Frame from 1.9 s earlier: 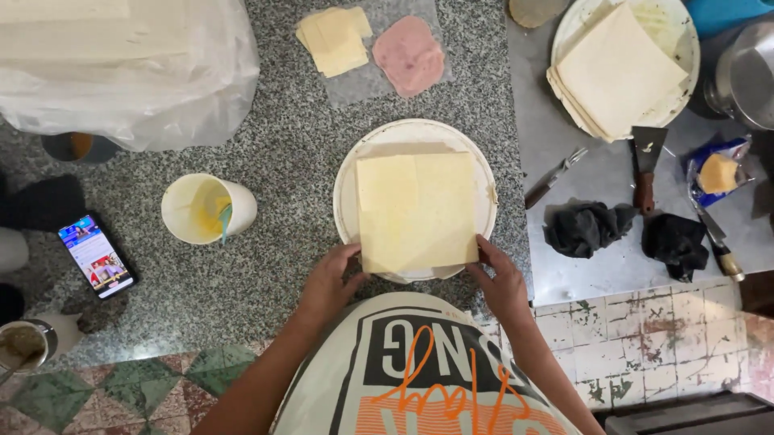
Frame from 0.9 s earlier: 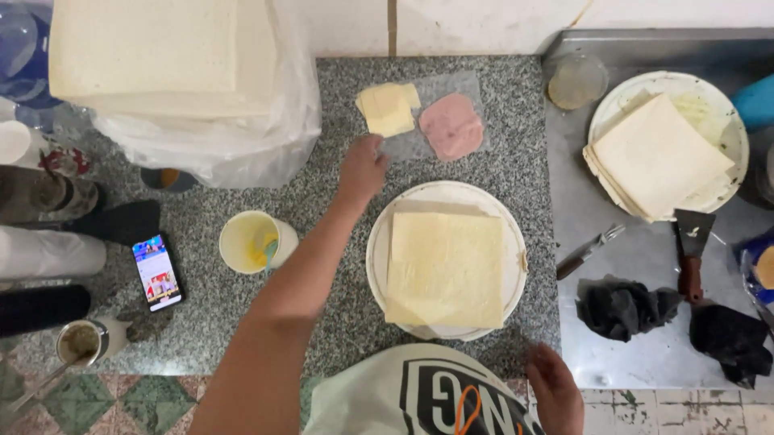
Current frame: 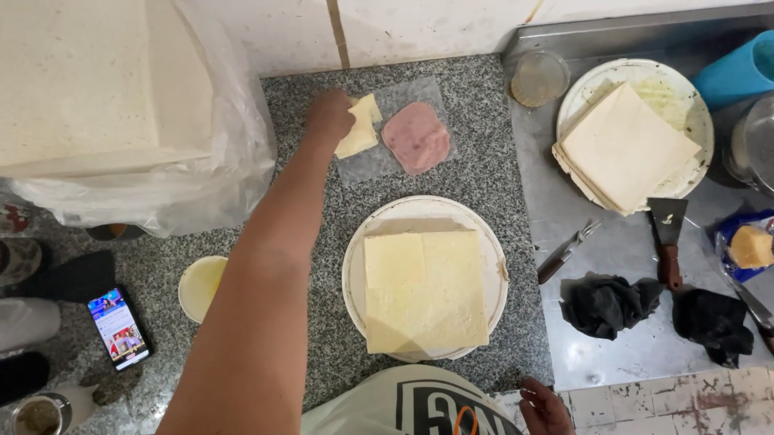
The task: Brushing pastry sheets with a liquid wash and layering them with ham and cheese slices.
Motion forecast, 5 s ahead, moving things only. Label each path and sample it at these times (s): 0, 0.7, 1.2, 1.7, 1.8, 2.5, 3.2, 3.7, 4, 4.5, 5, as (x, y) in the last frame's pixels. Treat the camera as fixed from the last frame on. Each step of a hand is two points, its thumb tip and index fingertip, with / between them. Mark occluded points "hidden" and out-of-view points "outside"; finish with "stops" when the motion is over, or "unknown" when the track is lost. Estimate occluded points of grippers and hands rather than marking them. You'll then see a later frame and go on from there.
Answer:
notched cheese slice: (359, 126) (415, 137) stops
square cheese slice: hidden (351, 117) (345, 118) (346, 101) (342, 92) (449, 241) (452, 260) stops
left hand: (348, 117)/(346, 111) (353, 142)/(359, 128) (349, 144)/(357, 131) (325, 104)/(338, 100) (320, 93)/(333, 94) (421, 248)/(420, 234) (432, 272)/(426, 245) (430, 272)/(424, 244) (428, 273)/(420, 240) (405, 277)/(407, 251) (409, 293)/(411, 265)
right hand: (522, 402)/(528, 381) (524, 396)/(528, 378) (525, 394)/(529, 376) (529, 385)/(534, 369) (532, 379)/(540, 361) (478, 249)/(484, 234) (476, 258)/(484, 239) (472, 262)/(482, 243) (471, 261)/(479, 243) (478, 272)/(483, 251) (478, 282)/(483, 256)

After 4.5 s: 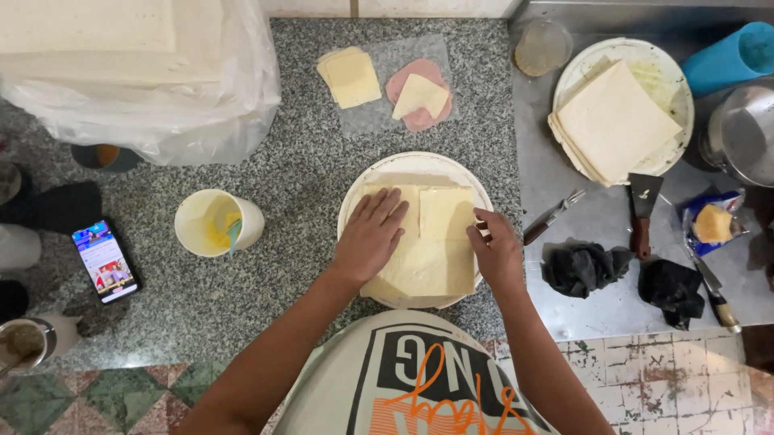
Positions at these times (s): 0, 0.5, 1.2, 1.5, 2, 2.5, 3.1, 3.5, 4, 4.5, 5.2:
square cheese slice: (351, 77) (351, 77) (351, 77) (351, 77) (351, 77) (351, 77) (360, 81) (380, 71) (397, 241) (392, 270) (384, 268)
left hand: (403, 230)/(407, 205) (406, 247)/(409, 220) (428, 238)/(426, 206) (432, 239)/(434, 213) (391, 183)/(394, 170) (344, 82)/(332, 66) (344, 85)/(337, 70) (367, 83)/(375, 76) (384, 238)/(384, 229) (377, 277)/(382, 261) (367, 281)/(358, 253)
right hand: (472, 230)/(478, 211) (470, 240)/(477, 216) (467, 243)/(475, 216) (467, 244)/(475, 216) (488, 265)/(500, 242) (519, 339)/(527, 326) (511, 352)/(515, 334) (514, 321)/(519, 305) (428, 250)/(431, 235) (414, 263)/(412, 243) (406, 264)/(410, 240)

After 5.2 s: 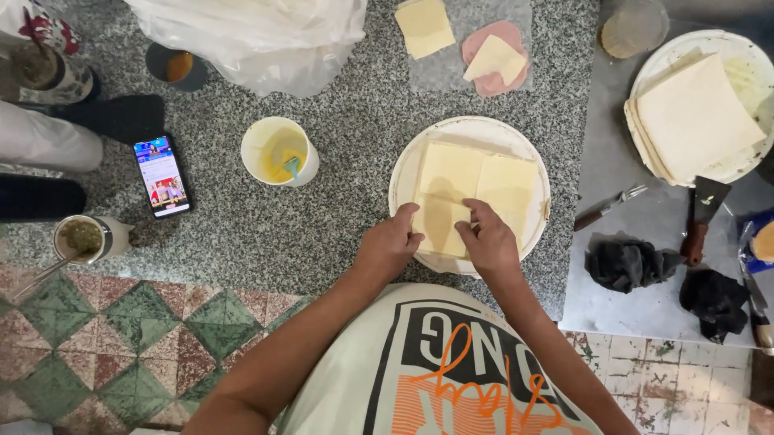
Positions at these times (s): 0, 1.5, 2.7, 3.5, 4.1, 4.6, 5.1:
square cheese slice: (440, 225) (457, 216) stops
square cheese slice: (424, 27) (424, 27) (428, 30) (511, 34) (508, 231) (502, 236) (502, 236)
left hand: (421, 235)/(414, 206) (442, 254)/(460, 234) (414, 33)/(402, 12) (492, 43)/(499, 38) (490, 225)/(497, 206) (484, 228)/(494, 211) (487, 230)/(492, 217)
right hand: (459, 226)/(466, 203) (539, 241)/(546, 227) (547, 329)/(558, 319) (572, 273)/(586, 260) (526, 235)/(533, 227) (508, 248)/(531, 227) (511, 247)/(532, 228)

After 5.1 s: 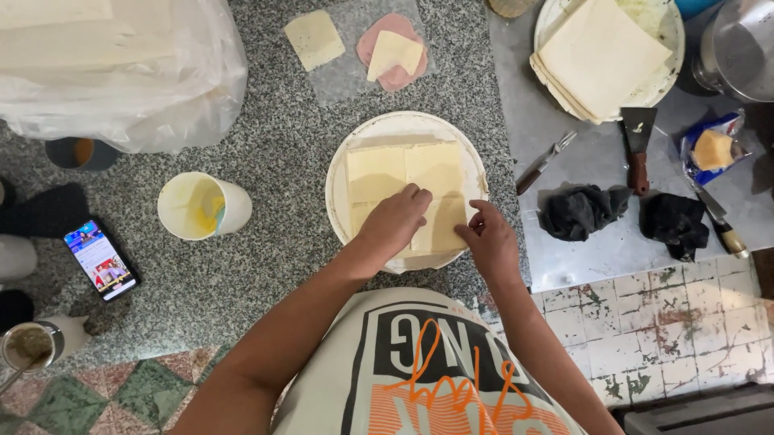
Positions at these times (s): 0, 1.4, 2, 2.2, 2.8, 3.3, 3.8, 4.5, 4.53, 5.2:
square cheese slice: (314, 39) (314, 39) (314, 39) (314, 39) (314, 39) (323, 55) (304, 55) (406, 187) (406, 188) (406, 172)
left hand: (423, 221)/(425, 208) (434, 254)/(444, 228) (444, 259)/(455, 229) (443, 257)/(453, 228) (315, 55)/(321, 45) (315, 35)/(325, 38) (289, 43)/(299, 48) (397, 188)/(406, 171) (395, 188)/(404, 168) (391, 166)/(398, 143)
right hand: (457, 230)/(472, 205) (484, 227)/(484, 214) (478, 241)/(473, 225) (481, 243)/(478, 227) (511, 297)/(510, 286) (514, 317)/(514, 305) (511, 292)/(509, 279) (421, 195)/(423, 169) (418, 193)/(421, 168) (417, 176)/(424, 149)

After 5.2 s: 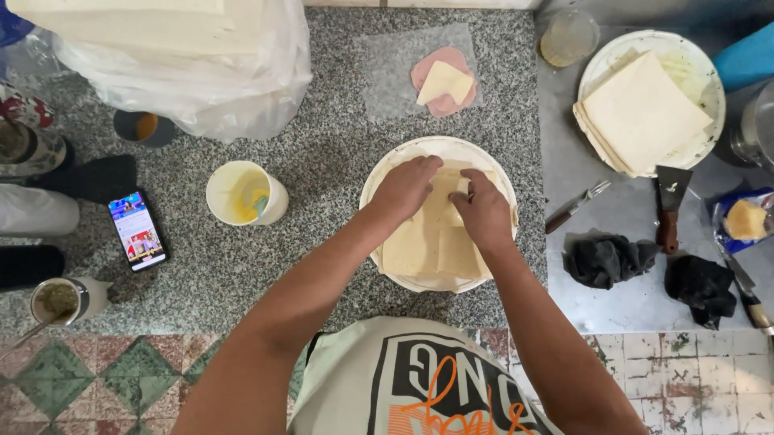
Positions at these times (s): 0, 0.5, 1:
left hand: (429, 185)/(440, 164) (430, 180)/(439, 165) (419, 158)/(419, 161)
right hand: (454, 198)/(464, 174) (456, 201)/(468, 175) (519, 260)/(530, 243)

